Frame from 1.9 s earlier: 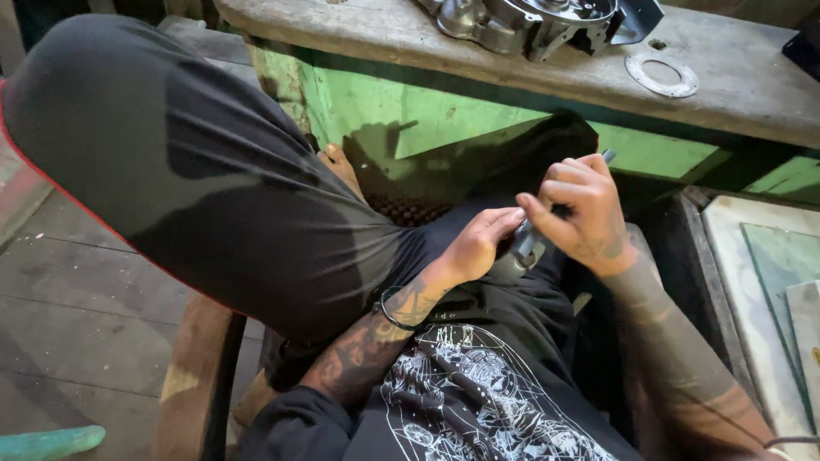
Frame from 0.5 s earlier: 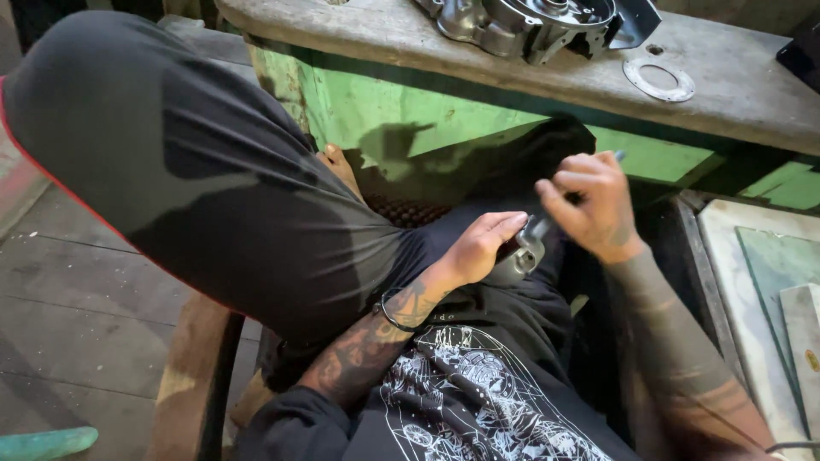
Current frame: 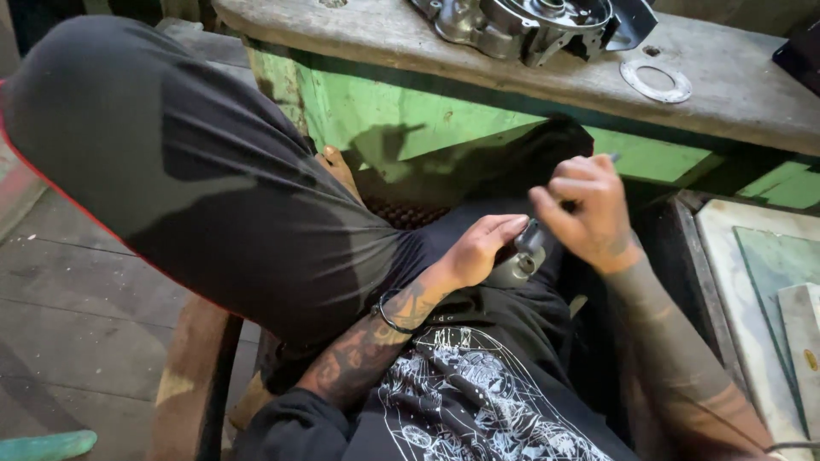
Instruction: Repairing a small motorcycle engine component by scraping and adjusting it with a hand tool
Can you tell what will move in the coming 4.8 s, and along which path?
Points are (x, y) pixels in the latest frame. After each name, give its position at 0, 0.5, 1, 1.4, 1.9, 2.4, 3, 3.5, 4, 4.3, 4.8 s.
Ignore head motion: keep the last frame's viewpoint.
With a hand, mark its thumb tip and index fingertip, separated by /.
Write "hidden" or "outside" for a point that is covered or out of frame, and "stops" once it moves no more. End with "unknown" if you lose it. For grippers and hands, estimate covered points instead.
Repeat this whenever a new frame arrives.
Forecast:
thin gray metal scraping tool: (569, 204) (575, 201) (575, 200) (566, 209) (585, 194) (567, 207) (568, 205) (586, 192) (569, 202) (570, 198) (586, 190)

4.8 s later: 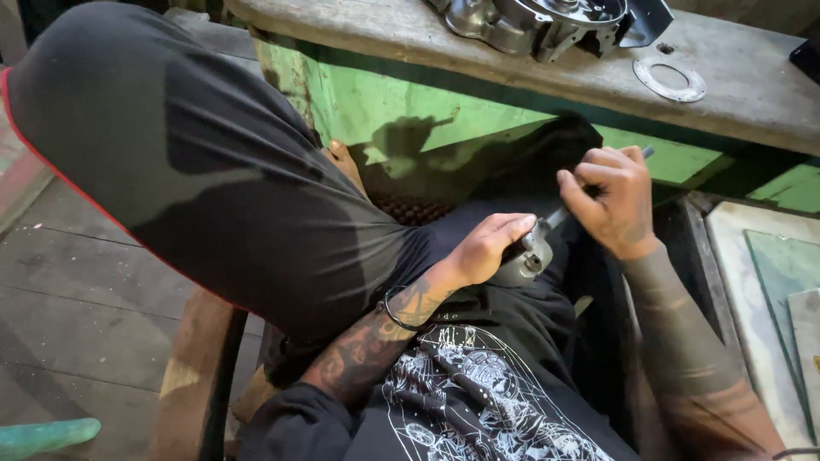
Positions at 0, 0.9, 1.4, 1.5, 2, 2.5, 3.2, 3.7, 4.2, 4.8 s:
rounded silver metal engine component: (524, 260) (525, 261) (523, 256) (522, 254) (520, 253) (518, 258) (514, 249) (510, 243) stops
thin gray metal scraping tool: (597, 188) (579, 203) (601, 190) (587, 196) (596, 192) (572, 211) (582, 191) (572, 187) (563, 183) (561, 182)
left hand: (526, 222)/(543, 234) (529, 224)/(544, 238) (524, 217)/(541, 229) (522, 215)/(540, 227) (521, 214)/(537, 227) (525, 216)/(538, 233) (512, 210)/(521, 206) (514, 202)/(524, 208) (509, 199)/(521, 209) (503, 194)/(514, 204)
right hand: (553, 179)/(582, 203) (534, 195)/(568, 220) (561, 175)/(590, 199) (548, 184)/(580, 209) (551, 183)/(582, 205) (532, 201)/(564, 221) (540, 179)/(569, 200) (533, 182)/(561, 190) (530, 190)/(556, 189) (533, 185)/(557, 189)

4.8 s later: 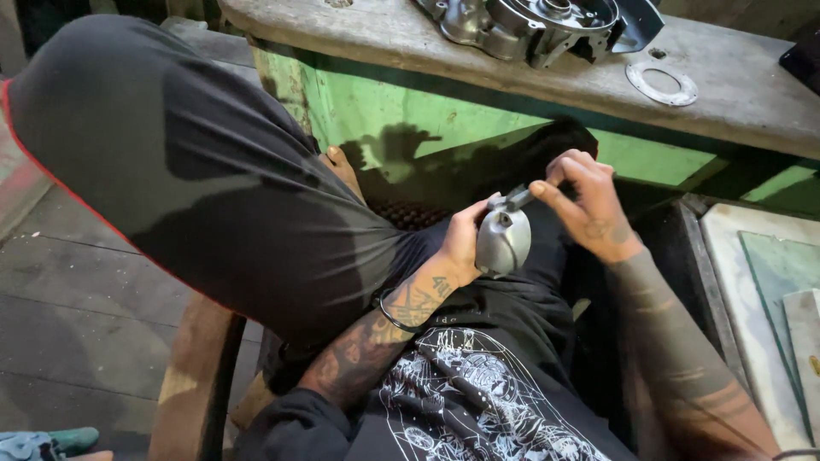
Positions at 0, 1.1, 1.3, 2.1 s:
left hand: (500, 196)/(510, 206) (490, 197)/(495, 191) (488, 197)/(493, 192) (489, 212)/(502, 197)
right hand: (529, 186)/(553, 190) (524, 193)/(543, 202) (531, 189)/(548, 198) (524, 198)/(548, 207)

